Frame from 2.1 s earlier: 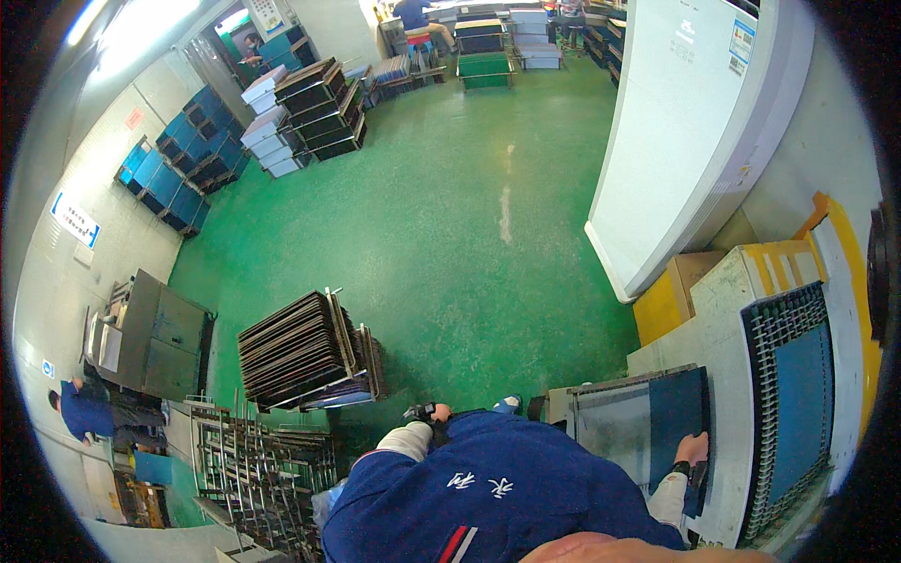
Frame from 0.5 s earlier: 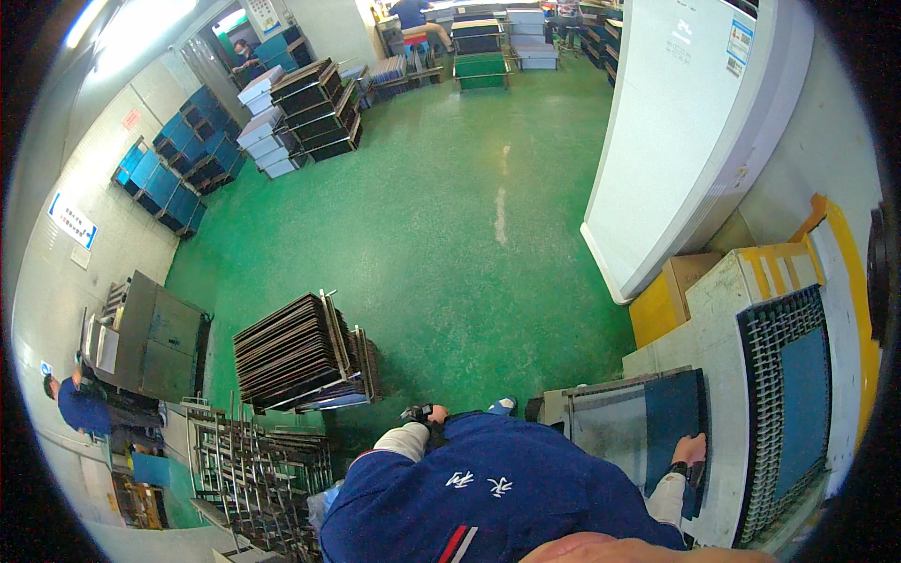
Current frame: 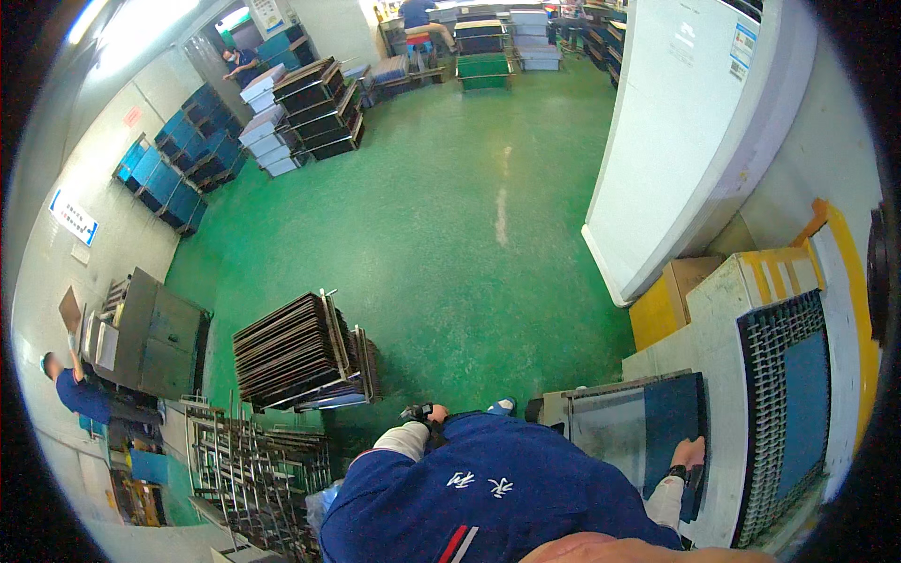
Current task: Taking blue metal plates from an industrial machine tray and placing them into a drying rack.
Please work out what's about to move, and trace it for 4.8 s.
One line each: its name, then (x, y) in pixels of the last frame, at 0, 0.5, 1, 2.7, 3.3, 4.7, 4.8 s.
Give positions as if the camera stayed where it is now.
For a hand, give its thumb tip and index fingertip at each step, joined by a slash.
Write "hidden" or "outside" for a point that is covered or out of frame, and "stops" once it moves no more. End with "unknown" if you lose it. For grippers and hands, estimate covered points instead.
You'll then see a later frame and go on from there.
blue metal plate: (673, 432) (673, 432) (673, 432) (695, 440) (763, 422) (775, 419) (777, 420)
left hand: (437, 433)/(437, 427) (435, 435)/(436, 429) (434, 438)/(434, 432) (446, 408)/(447, 405) (463, 394)/(460, 392) (457, 394)/(455, 390) (455, 394)/(453, 390)
right hand: (690, 442)/(700, 441) (689, 442)/(700, 441) (689, 439)/(700, 438) (719, 447)/(724, 455) (742, 497)/(743, 494) (743, 462)/(736, 462) (744, 461)/(736, 461)

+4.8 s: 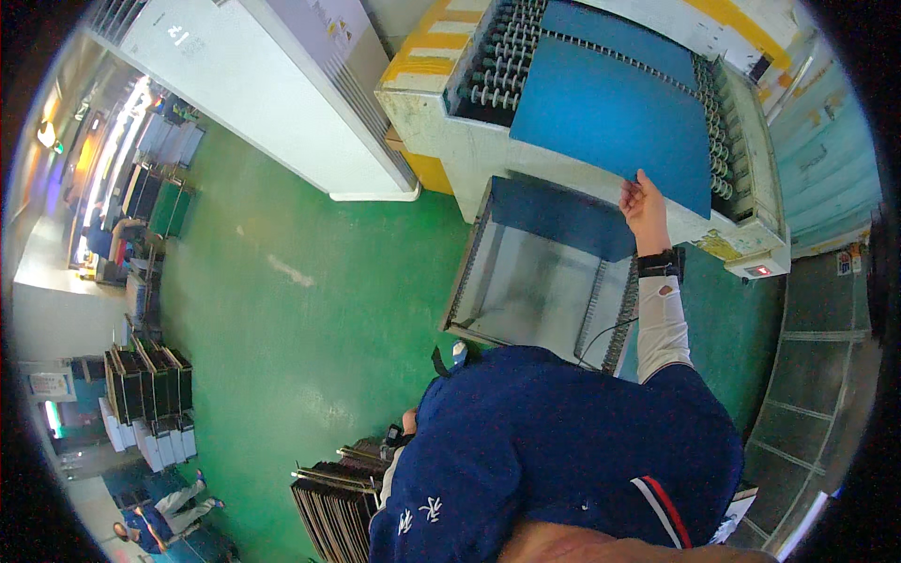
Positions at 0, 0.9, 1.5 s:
left hand: (423, 409)/(420, 409) (441, 411)/(438, 413) (446, 415)/(445, 418)
right hand: (642, 173)/(635, 181) (584, 205)/(591, 193) (584, 206)/(592, 191)

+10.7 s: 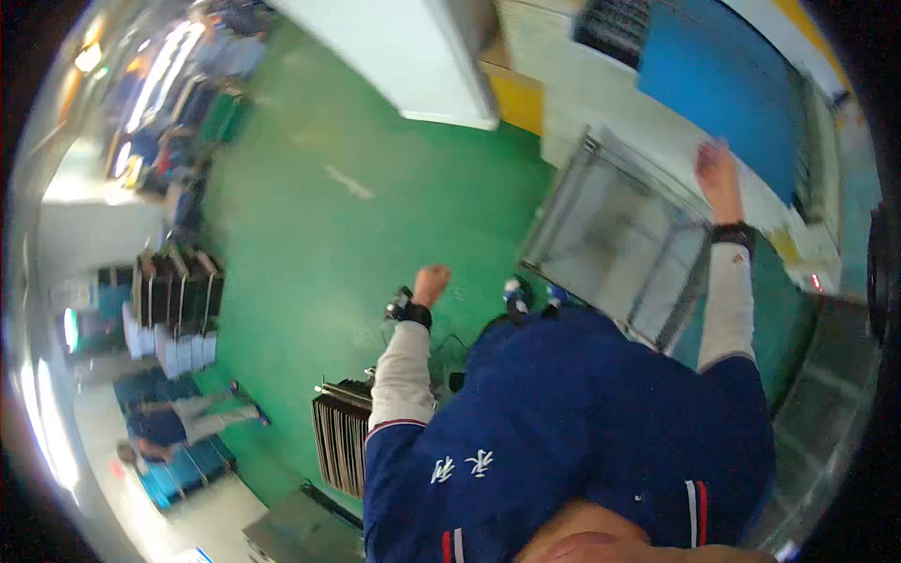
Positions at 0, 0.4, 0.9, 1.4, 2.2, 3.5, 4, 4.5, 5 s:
blue metal plate: (721, 99) hidden hidden hidden (680, 133) stops
slotted metal rack: (619, 242) (619, 242) (578, 288) (570, 288) (546, 295) (508, 302) (331, 408) (324, 534) outside
left hand: (447, 273)/(445, 276) (492, 264)/(483, 251) (496, 258)/(485, 238) (483, 279)/(479, 260) (471, 311)/(466, 293) (410, 374)/(389, 346) (346, 501)/(314, 496) outside outside
right hand: (722, 146)/(708, 147) (602, 348)/(593, 364) (573, 387)/(561, 393) (568, 391)/(571, 400) (618, 235)/(631, 238) (613, 314)/(626, 308) (382, 335)/(386, 304) (268, 454)/(266, 441) (274, 555)/(272, 550)

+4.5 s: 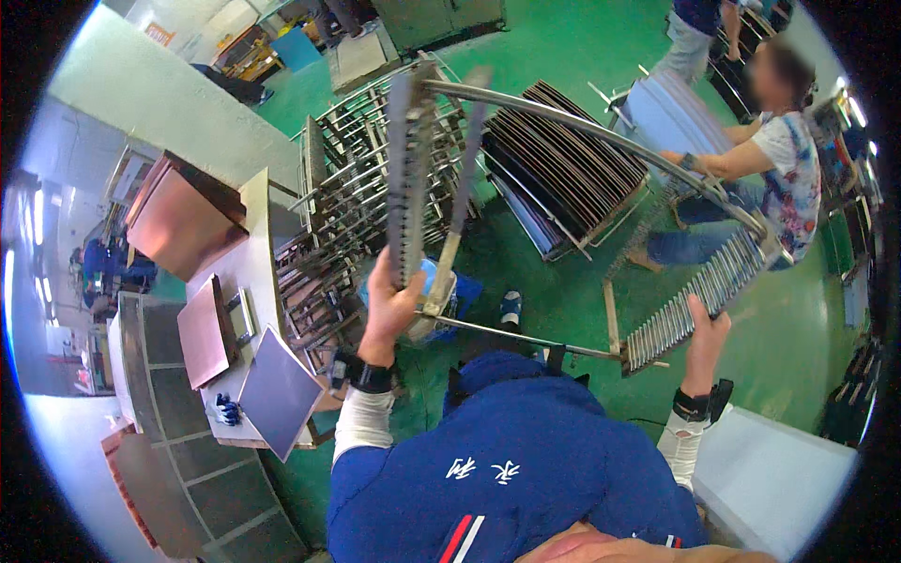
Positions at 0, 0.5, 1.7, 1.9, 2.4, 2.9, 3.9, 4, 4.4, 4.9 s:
slotted metal rack: (556, 225) (408, 147) (361, 119) (362, 126) (368, 130) (356, 127) hidden hidden hidden hidden
left hand: (423, 275)/(413, 244) (297, 227)/(287, 211) (299, 148)/(300, 151) (298, 148)/(291, 155) (292, 177)/(282, 178) (381, 246)/(381, 245) (551, 243)/(547, 243) (555, 244)/(550, 244) (579, 323)/(575, 320) (615, 381)/(615, 378)
right hand: (698, 300)/(702, 296) (557, 107)/(561, 107) (418, 88)/(419, 75) (422, 93)/(424, 82) (456, 113)/(452, 117) (610, 214)/(586, 220) (532, 412)/(525, 408) (529, 410)/(522, 407) (518, 438)/(513, 433) (504, 427)/(497, 424)

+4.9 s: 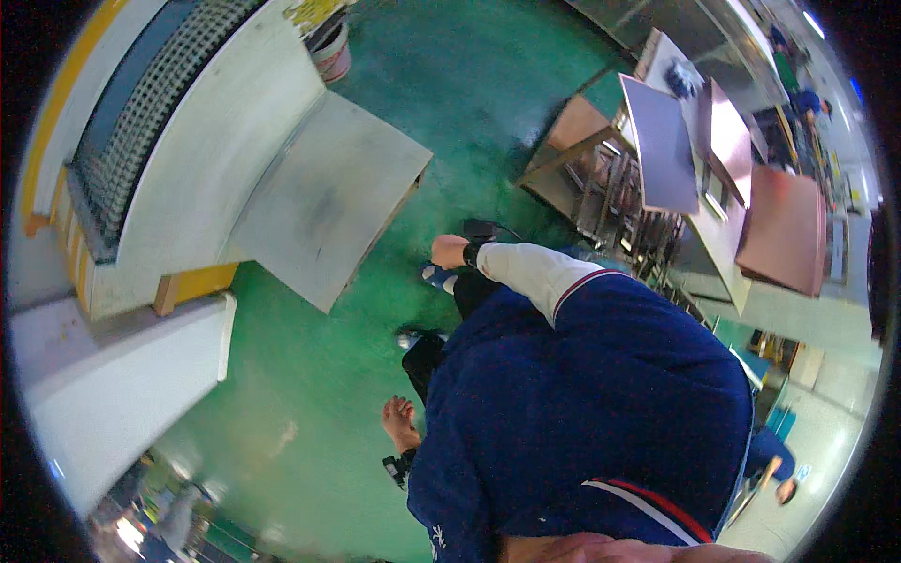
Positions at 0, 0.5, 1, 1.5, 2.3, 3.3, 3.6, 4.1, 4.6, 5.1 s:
blue and white work glove: hidden hidden (311, 263) (311, 263) (311, 263) (300, 393) (309, 351) (340, 360) (341, 244) (379, 195)
left hand: (392, 399)/(393, 399) (313, 403)/(317, 400) (316, 409)/(321, 407) (320, 391)/(324, 389) (305, 375)/(308, 370) (296, 386)/(295, 381) (323, 379)/(322, 373) (354, 381)/(352, 367) (332, 266)/(333, 264) (354, 231)/(349, 233)
right hand: (439, 265)/(445, 261) (420, 304)/(425, 309) (341, 321)/(349, 321) (309, 325)/(315, 320) (322, 292)/(314, 281) (298, 384)/(286, 379) (312, 385)/(297, 383) (355, 379)/(361, 376) (368, 244)/(370, 243) (450, 110)/(453, 116)

